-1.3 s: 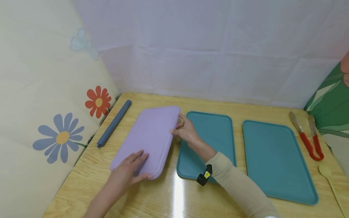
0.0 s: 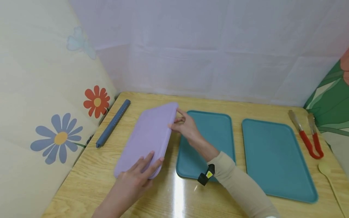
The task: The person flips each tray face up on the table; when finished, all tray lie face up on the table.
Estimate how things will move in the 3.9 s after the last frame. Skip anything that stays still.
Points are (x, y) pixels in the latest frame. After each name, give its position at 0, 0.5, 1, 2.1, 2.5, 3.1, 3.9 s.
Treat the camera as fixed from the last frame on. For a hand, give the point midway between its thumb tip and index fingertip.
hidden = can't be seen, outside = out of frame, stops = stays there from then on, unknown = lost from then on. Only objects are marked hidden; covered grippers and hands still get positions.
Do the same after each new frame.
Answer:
purple tray: (149, 139) (148, 129) (140, 130) (141, 137) (144, 140) (146, 142) (147, 140)
left hand: (149, 168) (136, 158) (121, 148) (100, 131) (108, 136) (113, 138) (114, 133)
right hand: (162, 116) (162, 117) (154, 133) (162, 136) stops

